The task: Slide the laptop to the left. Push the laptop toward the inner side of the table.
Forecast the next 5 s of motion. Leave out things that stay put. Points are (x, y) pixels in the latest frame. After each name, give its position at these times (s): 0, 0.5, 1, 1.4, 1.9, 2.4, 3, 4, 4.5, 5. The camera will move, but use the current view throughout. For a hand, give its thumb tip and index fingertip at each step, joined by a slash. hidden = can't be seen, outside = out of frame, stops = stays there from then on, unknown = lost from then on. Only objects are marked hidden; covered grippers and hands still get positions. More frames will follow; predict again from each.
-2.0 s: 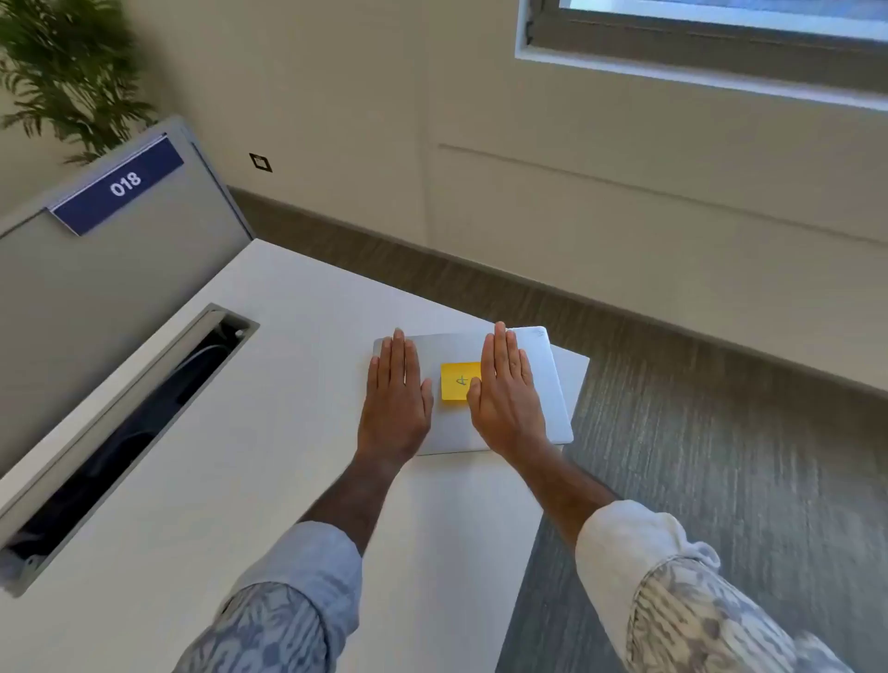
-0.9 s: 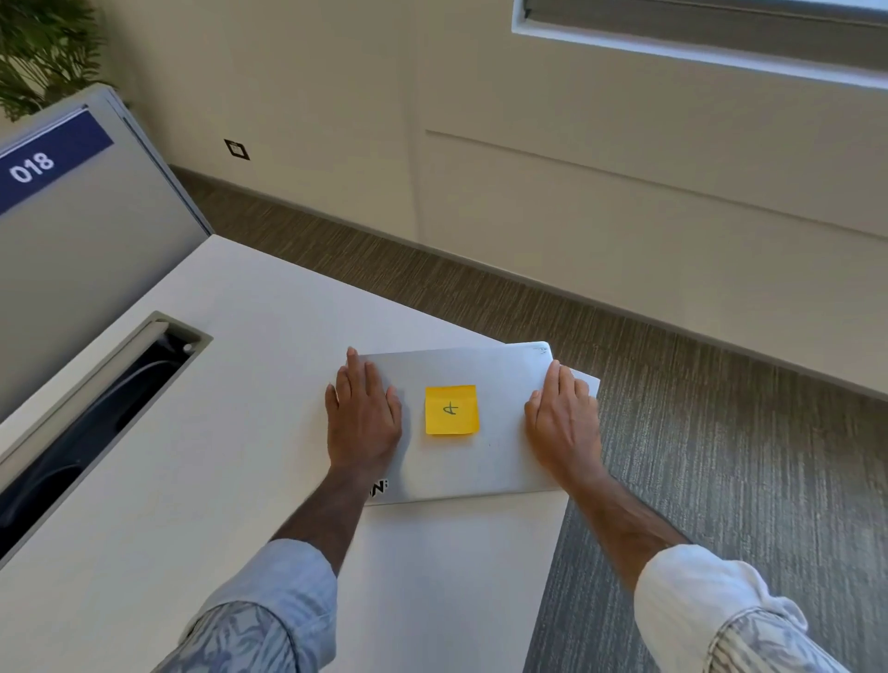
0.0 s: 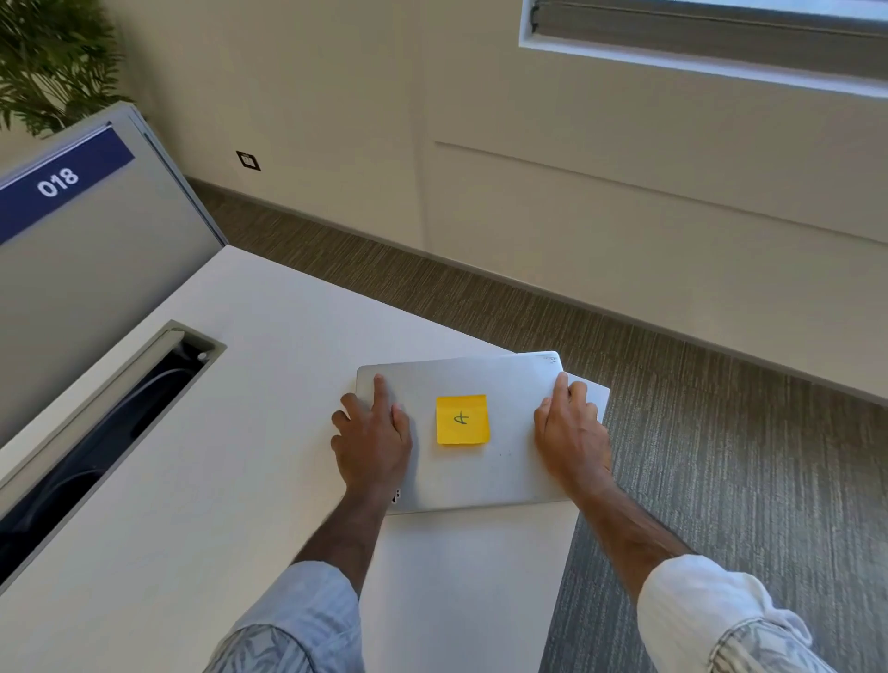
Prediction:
silver laptop with yellow sticky note: (465, 430) (460, 445) (428, 468) (360, 505) (224, 608) outside outside outside stops
left hand: (395, 412)/(376, 388) (387, 415)/(364, 398) (344, 431)/(319, 412) (262, 475)/(235, 455) (79, 604)/(51, 579) outside outside outside outside outside
right hand: (549, 403)/(566, 383) (553, 406)/(566, 385) (525, 417)/(540, 379) (461, 440)/(482, 396) (340, 510)/(364, 453) (178, 629)/(210, 554) outside/(113, 661) outside outside outside

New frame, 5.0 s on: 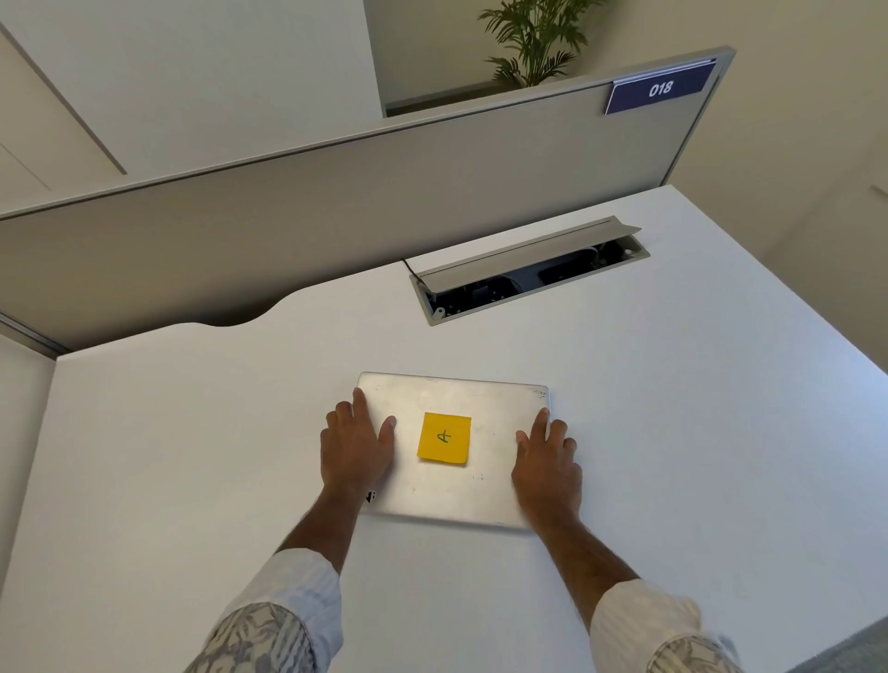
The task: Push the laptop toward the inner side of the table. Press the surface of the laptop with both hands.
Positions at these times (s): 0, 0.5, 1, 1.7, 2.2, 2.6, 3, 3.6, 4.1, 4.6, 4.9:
silver laptop with yellow sticky note: (447, 448) (447, 447) (445, 447) (446, 446) (434, 447) (427, 461) stops
left hand: (388, 421)/(352, 400) (406, 418)/(356, 410) (406, 409)/(357, 410) (403, 407)/(352, 409) (383, 421)/(329, 435) (368, 446)/(319, 465) (375, 455)/(323, 465) (373, 457)/(313, 464) (372, 454)/(310, 464) (372, 459)/(320, 471) (371, 462)/(320, 472)
right hand: (523, 438)/(550, 419) (511, 435)/(548, 416) (509, 435)/(547, 419) (517, 434)/(543, 415) (507, 414)/(524, 387) (493, 416)/(506, 388) (491, 423)/(506, 395) (495, 426)/(509, 396) stops

